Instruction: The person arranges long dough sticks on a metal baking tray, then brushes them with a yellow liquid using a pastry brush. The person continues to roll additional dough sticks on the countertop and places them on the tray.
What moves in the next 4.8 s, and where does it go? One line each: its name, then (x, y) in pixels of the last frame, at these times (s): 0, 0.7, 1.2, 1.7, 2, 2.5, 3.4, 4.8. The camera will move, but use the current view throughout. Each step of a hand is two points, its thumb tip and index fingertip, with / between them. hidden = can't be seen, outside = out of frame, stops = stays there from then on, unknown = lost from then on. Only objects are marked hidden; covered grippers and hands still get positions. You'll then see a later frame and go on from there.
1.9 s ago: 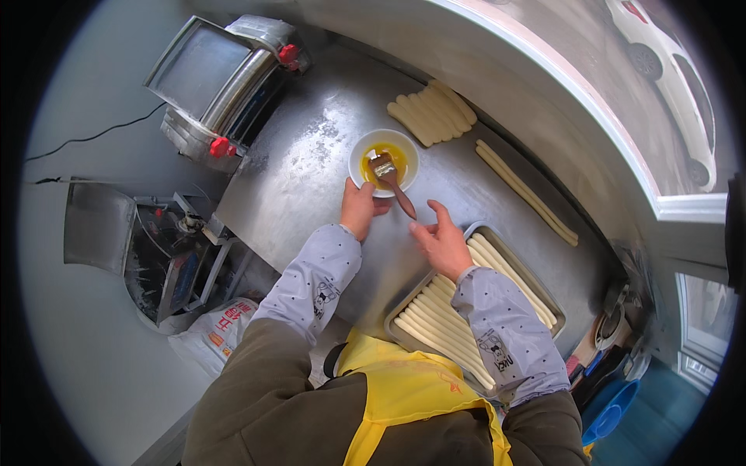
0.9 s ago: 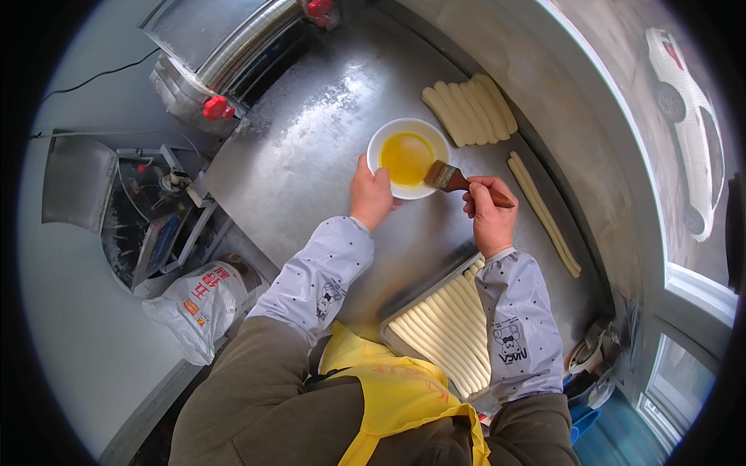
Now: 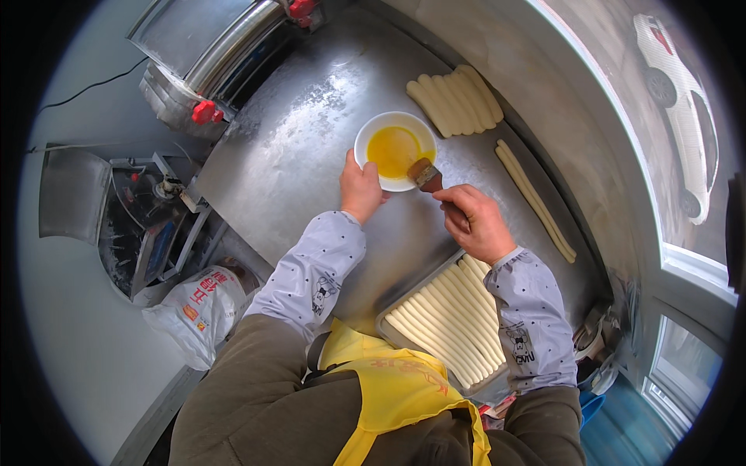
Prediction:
wooden pastry brush: (436, 189) (515, 252) (536, 350) (508, 297) (506, 311) (504, 336) (482, 356) (433, 304)
left hand: (370, 163)/(370, 155) (356, 167)/(358, 167) (417, 272)/(430, 246) (413, 271)/(428, 244) stops
right hand: (452, 212)/(441, 194) (534, 261)/(528, 254) (541, 347)/(536, 346) (518, 304)/(511, 302) (505, 316)/(501, 319) (502, 338)/(498, 339) (481, 357)/(478, 355) (446, 308)/(444, 305)

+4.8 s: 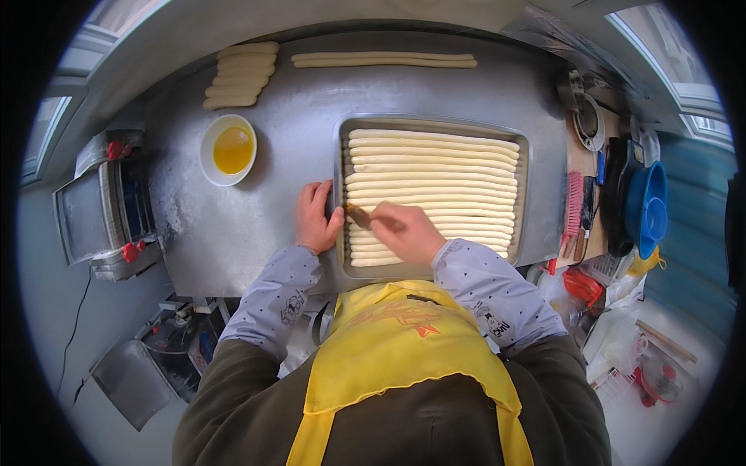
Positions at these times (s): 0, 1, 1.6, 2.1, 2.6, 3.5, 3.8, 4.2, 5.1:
wooden pastry brush: (369, 219) (422, 209) (227, 169) (209, 165) stops
metal baking tray of dough sticks: (430, 199) (430, 199) (430, 199) (430, 199) (430, 199) (430, 199) (430, 199) (430, 199) (441, 187)
pair of long dough sticks: (385, 58) (385, 58) (385, 58) (385, 58) (392, 66) (430, 88) (455, 128) (446, 131) (448, 132)
left hand: (340, 209)/(329, 182) (333, 206)/(323, 185) (237, 184)/(234, 186) (206, 172)/(203, 160) (303, 71)/(296, 70) (319, 80)/(315, 75) (364, 120)/(360, 116) (354, 130)/(349, 122) (327, 180)/(319, 192)
right hand: (385, 213)/(384, 211) (424, 227)/(424, 215) (354, 213)/(338, 193) (451, 137)/(450, 128) (477, 74)/(480, 70) (519, 115)/(516, 110) (524, 147)/(522, 144) (509, 147)/(515, 138) (509, 193)/(508, 204)

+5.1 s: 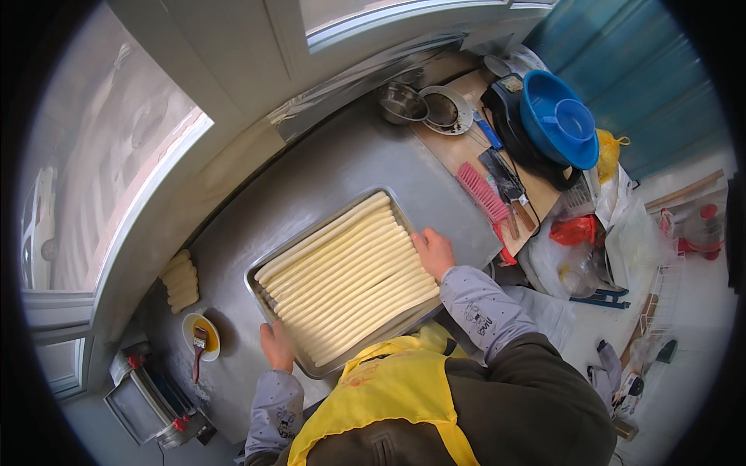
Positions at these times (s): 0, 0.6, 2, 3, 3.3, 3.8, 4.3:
white bowl of yellow oil: (200, 337) (200, 337) (167, 340) (154, 332) stops
wooden pastry brush: (198, 349) (198, 349) (169, 354) (156, 346) stops
metal baking tray of dough sticks: (346, 280) (429, 232) (411, 235) stops
pair of long dough sticks: (323, 236) (411, 184) hidden hidden hidden hidden hidden
dough stick: (184, 303) (184, 303) (184, 303) (187, 303) (222, 322) (256, 362) (257, 356)
left hand: (276, 321)/(278, 331) (356, 260)/(352, 265) (185, 344)/(184, 340) (196, 303)/(192, 307) (237, 324)/(230, 317) (290, 352)/(269, 331) (281, 340)/(258, 322)
right hand: (414, 236)/(424, 242) (495, 191)/(498, 198) (319, 284)/(320, 280) (335, 278)/(339, 276) (334, 278)/(337, 276) (324, 293)/(328, 289) (323, 299)/(324, 294)

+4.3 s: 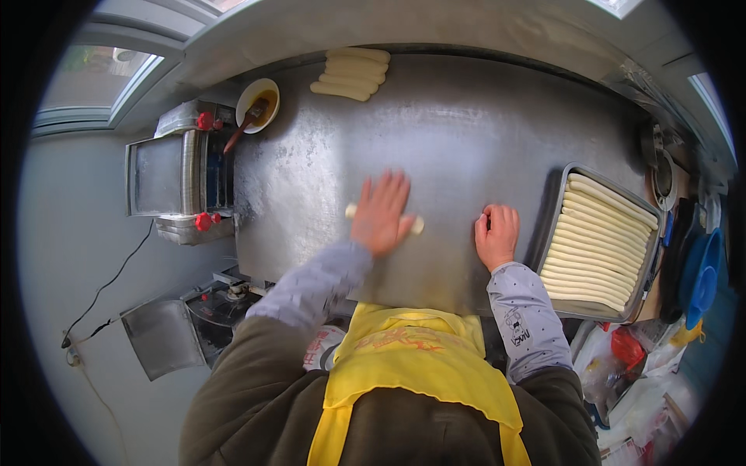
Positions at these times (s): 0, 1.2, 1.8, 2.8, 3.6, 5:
dough stick: (384, 218) (381, 242) (382, 231) (371, 248) (374, 204) (375, 188)
left hand: (407, 218)/(403, 182) (382, 256)/(378, 221) (354, 228)/(340, 196) (317, 253)/(305, 225) (312, 187)/(299, 160) (378, 205)/(366, 165)
right hand: (481, 217)/(484, 214) (375, 277)/(391, 232) (411, 257)/(432, 217) (438, 280)/(460, 244) (456, 213)/(478, 180) (373, 199)/(387, 160)

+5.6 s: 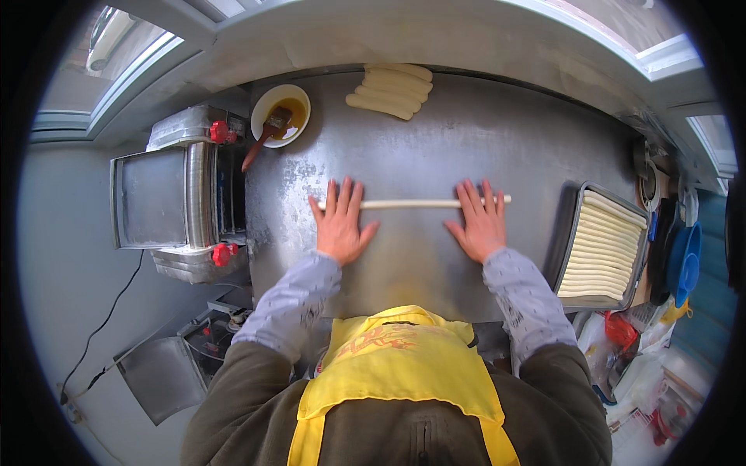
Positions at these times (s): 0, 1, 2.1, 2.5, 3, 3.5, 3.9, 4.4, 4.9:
dough stick: (413, 203) (409, 231) (415, 169) (413, 166) (417, 155) stops
dough stick: (379, 106) (379, 106) (379, 106) (379, 106) (384, 109) (459, 190) (412, 246) (421, 238) (420, 233)
left hand: (375, 223)/(356, 184) (333, 256)/(324, 227) (394, 200)/(387, 163) (378, 195)/(365, 159) (360, 105)/(351, 104) (429, 186)/(422, 175) (434, 257)/(436, 222) (435, 231)/(438, 197) (440, 233)/(440, 198)
right hand: (447, 224)/(460, 185) (488, 258)/(497, 230) (421, 208)/(428, 169) (424, 197)/(429, 157) (466, 221)/(478, 194) (482, 245)/(492, 227) (476, 253)/(489, 232) (467, 254)/(483, 231) (470, 256)/(484, 234)

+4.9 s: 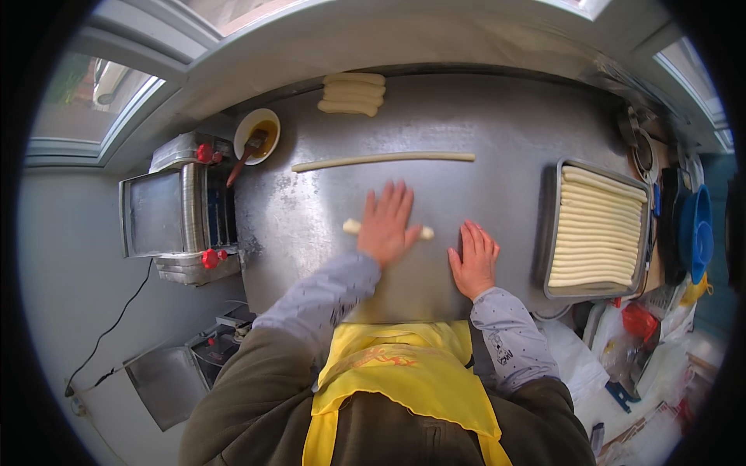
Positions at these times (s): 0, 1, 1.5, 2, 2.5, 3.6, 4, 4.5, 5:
dough stick: (388, 230) (387, 239) (390, 241) (386, 228) (387, 230) (387, 243) (387, 214) (380, 220) (384, 213)
left hand: (415, 231)/(411, 196) (373, 232)/(355, 200) (351, 234)/(335, 201) (344, 219)/(330, 189) (341, 219)/(331, 189) (399, 282)/(387, 234) (381, 236)/(361, 194) (354, 252)/(332, 212) (382, 245)/(367, 202)
right hand: (452, 252)/(463, 228) (413, 250)/(420, 207) (431, 248)/(443, 205) (438, 231)/(456, 189) (444, 233)/(462, 194) (398, 276)/(402, 234) (365, 243)/(373, 199) (370, 253)/(374, 210) (410, 248)/(418, 206)

